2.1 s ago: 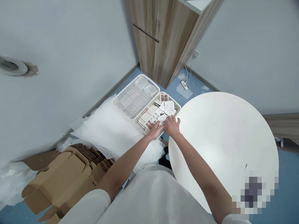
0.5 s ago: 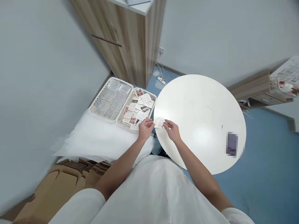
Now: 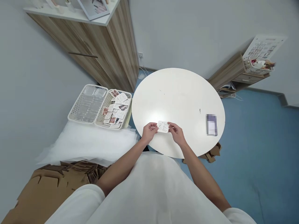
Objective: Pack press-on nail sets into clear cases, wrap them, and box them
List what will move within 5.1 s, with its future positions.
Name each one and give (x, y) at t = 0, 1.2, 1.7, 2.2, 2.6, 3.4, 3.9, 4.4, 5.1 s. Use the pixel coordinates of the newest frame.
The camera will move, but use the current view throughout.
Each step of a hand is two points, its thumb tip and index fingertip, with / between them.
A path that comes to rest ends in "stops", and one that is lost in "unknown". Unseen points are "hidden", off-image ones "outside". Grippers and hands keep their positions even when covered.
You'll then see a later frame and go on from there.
white card of pink press-on nails: (163, 127) (172, 128) (172, 130) (172, 130) (168, 129) (142, 119) (141, 118) (141, 113) (141, 113)
left hand: (159, 128)/(157, 125) (167, 128)/(166, 130) (168, 137)/(167, 121) (168, 137)/(169, 124) (163, 136)/(162, 122) (139, 124)/(140, 117) (137, 127)/(140, 119) stops
right hand: (170, 128)/(168, 123) (177, 131)/(177, 126) (178, 129)/(177, 124) (177, 133)/(177, 124) (172, 136)/(172, 124) (145, 124)/(146, 115) (143, 128)/(144, 121) (142, 125)/(143, 118) (142, 125)/(143, 118)

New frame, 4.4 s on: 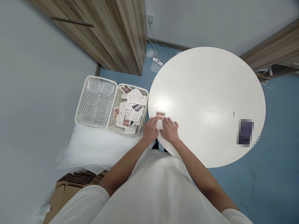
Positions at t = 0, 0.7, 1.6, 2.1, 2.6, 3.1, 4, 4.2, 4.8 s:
clear hinged plastic case: hidden hidden hidden hidden hidden hidden (104, 90) (101, 92) (112, 136)
left hand: (156, 130)/(159, 120) (156, 130)/(159, 122) (165, 151)/(165, 143) (163, 173)/(162, 162) (134, 186)/(131, 173) (105, 149)/(102, 137) (96, 98)/(103, 93) (88, 99)/(98, 94) (117, 139)/(101, 133)
right hand: (162, 130)/(162, 120) (162, 130)/(163, 121) (182, 145)/(179, 136) (174, 158)/(169, 152) (146, 165)/(142, 160) (119, 132)/(119, 125) (109, 95)/(109, 91) (106, 98)/(107, 93) (121, 141)/(121, 135)

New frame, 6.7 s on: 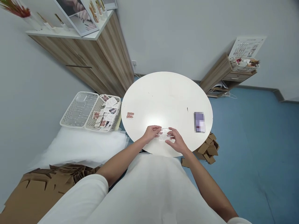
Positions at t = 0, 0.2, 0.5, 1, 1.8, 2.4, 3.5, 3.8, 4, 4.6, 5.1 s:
clear hinged plastic case: (164, 134) (163, 135) (165, 133) (166, 135) (169, 135) (170, 138) (170, 134) (166, 131) (165, 132) (165, 130) (166, 127)
left hand: (162, 130)/(162, 129) (161, 129)/(161, 129) (161, 138)/(162, 125) (164, 142)/(164, 129) (167, 143)/(167, 128) (167, 146)/(167, 131) (162, 146)/(162, 141) (161, 143)/(160, 139) (161, 142)/(160, 138) (161, 140)/(159, 134) (162, 139)/(160, 133)
right hand: (167, 141)/(168, 135) (165, 148)/(165, 138) (168, 143)/(168, 136) (169, 142)/(171, 136) (171, 143)/(174, 136) (172, 145)/(176, 138) (179, 127)/(173, 131) (176, 130)/(171, 131) (172, 139)/(171, 135) (169, 136)/(167, 135) (169, 137)/(168, 134)

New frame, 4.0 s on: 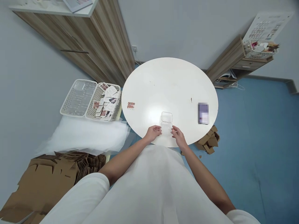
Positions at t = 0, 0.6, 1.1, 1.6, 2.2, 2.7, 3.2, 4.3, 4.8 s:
white card of pink press-on nails: (131, 105) (131, 105) (131, 105) (131, 105) (131, 105) (130, 105) (131, 106) (164, 119) (167, 121)
clear hinged plastic case: (166, 123) (167, 121) (167, 118) (168, 116) stops
left hand: (162, 132)/(161, 129) (162, 130)/(161, 125) (164, 130)/(161, 124) (165, 128)/(162, 123) (134, 117)/(132, 113) (129, 111)/(127, 102) (129, 111)/(129, 103) (159, 124)/(161, 115) (162, 125)/(165, 117)
right hand: (173, 130)/(172, 126) (171, 127)/(169, 126) (170, 128)/(170, 125) (171, 128)/(171, 123) (152, 124)/(151, 120) (135, 112)/(136, 105) (135, 111)/(137, 104) (166, 125)/(167, 115) (170, 127)/(170, 118)

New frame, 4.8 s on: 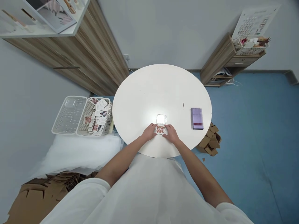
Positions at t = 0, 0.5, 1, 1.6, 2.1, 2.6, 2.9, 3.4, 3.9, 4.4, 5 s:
white card of pink press-on nails: (160, 130) (161, 130) (159, 132) (156, 131) (158, 135) (159, 135) (160, 135) (162, 134) (158, 135) (135, 128) (118, 115)
clear hinged plastic case: (161, 124) (161, 125) (160, 127) (156, 127) (158, 129) (159, 134) (160, 134) (162, 133) (158, 134) (135, 127) (118, 115)
left hand: (156, 135)/(158, 126) (156, 135)/(158, 126) (156, 135)/(157, 132) (153, 131)/(152, 127) (153, 136)/(153, 129) (152, 132)/(155, 130) (156, 136)/(157, 131) (158, 139)/(159, 132) (158, 140)/(157, 144) (132, 134)/(130, 127) (120, 120)/(117, 115)
right hand: (164, 135)/(164, 126) (164, 135)/(164, 126) (162, 135)/(165, 127) (161, 133)/(163, 126) (165, 127)/(165, 123) (167, 130)/(165, 127) (168, 129)/(167, 126) (168, 136)/(170, 129) (164, 136)/(166, 131) (138, 129)/(141, 125) (119, 119)/(121, 116)

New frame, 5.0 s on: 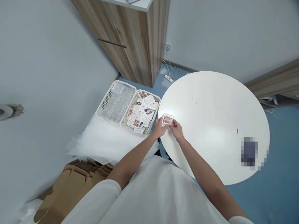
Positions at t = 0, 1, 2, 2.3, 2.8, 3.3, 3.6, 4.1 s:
left hand: (168, 125)/(163, 117) (167, 125)/(161, 115) (143, 165)/(141, 156) (128, 172)/(125, 162) (120, 150)/(118, 144) (121, 136)/(121, 139) (119, 137)/(119, 138) (118, 140)/(120, 140)
right hand: (169, 125)/(170, 121) (168, 125)/(174, 118) (166, 155)/(164, 148) (141, 162)/(140, 155) (127, 152)/(125, 145) (125, 144)/(121, 139) (122, 141)/(120, 136) (117, 142)/(120, 141)

